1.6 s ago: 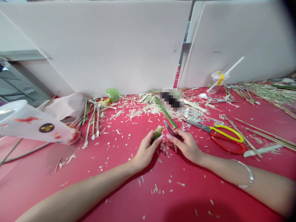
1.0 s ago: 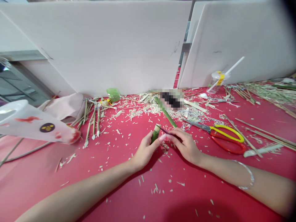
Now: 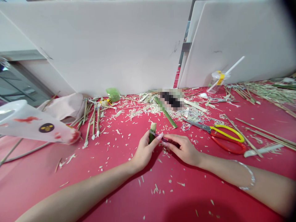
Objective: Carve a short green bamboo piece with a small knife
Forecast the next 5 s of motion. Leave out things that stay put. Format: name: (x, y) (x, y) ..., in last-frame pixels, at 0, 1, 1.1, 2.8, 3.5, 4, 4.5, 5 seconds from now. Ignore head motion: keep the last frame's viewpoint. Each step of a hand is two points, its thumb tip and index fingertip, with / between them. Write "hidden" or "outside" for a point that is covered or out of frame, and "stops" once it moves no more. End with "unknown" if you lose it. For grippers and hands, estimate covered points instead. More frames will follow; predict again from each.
left hand: (162, 135)/(156, 141) (162, 135)/(161, 129) (162, 135)/(162, 130) unknown
right hand: (166, 143)/(160, 138) (164, 143)/(162, 146) (165, 143)/(163, 147) (164, 147)/(168, 153) (165, 143)/(173, 153) (165, 142)/(174, 154) stops

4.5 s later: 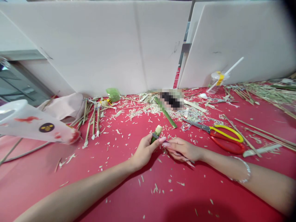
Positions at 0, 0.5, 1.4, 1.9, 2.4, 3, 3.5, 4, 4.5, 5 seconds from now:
small purple-handled knife: (164, 142) (164, 141) (164, 141) (164, 140) (164, 142) (164, 142) (165, 141) (166, 135) (164, 135) (163, 138)
left hand: (165, 138)/(156, 144) (165, 137)/(154, 145) (165, 138)/(158, 144) (164, 136)/(155, 144) (163, 137)/(160, 143) (164, 137)/(165, 135) (164, 136)/(157, 144) (162, 136)/(163, 141) (162, 136)/(162, 137) (161, 139)/(162, 130)
right hand: (165, 144)/(175, 154) (164, 143)/(174, 155) (165, 142)/(175, 152) (164, 140)/(174, 153) (164, 142)/(175, 152) (165, 143)/(175, 153) (164, 141)/(174, 155) (168, 136)/(173, 151) (166, 137)/(173, 151) (165, 140)/(173, 153)

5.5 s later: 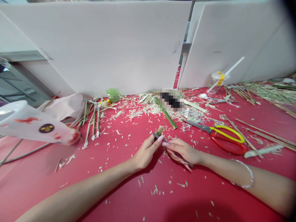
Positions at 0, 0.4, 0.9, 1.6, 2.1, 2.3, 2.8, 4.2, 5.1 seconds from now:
left hand: (162, 137)/(164, 130) (164, 137)/(167, 136) (163, 137)/(164, 130) (165, 138)/(165, 140) (164, 137)/(166, 138) (164, 137)/(167, 136) (164, 137)/(163, 144) (165, 137)/(161, 145) (165, 138)/(160, 144)

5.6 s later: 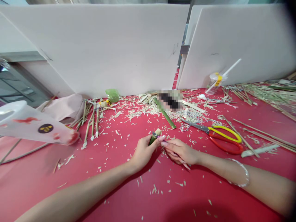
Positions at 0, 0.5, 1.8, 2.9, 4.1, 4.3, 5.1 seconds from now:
small purple-handled knife: (164, 142) (163, 143) (164, 143) (163, 143) (163, 142) (163, 142) (175, 123)
left hand: (163, 137)/(156, 145) (163, 138)/(157, 145) (164, 138)/(163, 144) (163, 138)/(156, 147) unknown
right hand: (163, 143)/(172, 155) (164, 142)/(175, 151) (164, 143)/(176, 152) (162, 143)/(170, 157) (163, 143)/(170, 156) (163, 142)/(171, 156) (173, 128)/(174, 138)

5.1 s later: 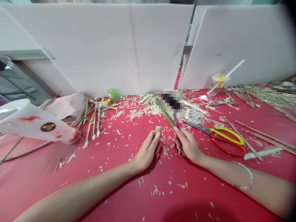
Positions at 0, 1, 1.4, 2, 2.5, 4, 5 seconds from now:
small purple-handled knife: (177, 124) (168, 133) (167, 134) (167, 135) (167, 134) (172, 132) (165, 142)
right hand: (175, 129)/(176, 139) (165, 138)/(166, 144) (165, 138)/(169, 145) (166, 139)/(164, 144) (165, 139)/(160, 140) (169, 133)/(172, 142) (163, 147)/(163, 150)

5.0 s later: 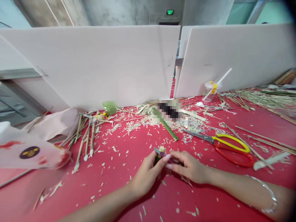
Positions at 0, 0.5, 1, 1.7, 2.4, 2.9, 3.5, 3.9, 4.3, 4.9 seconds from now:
left hand: (167, 156)/(166, 160) (167, 156)/(165, 161) (166, 155)/(160, 158) stops

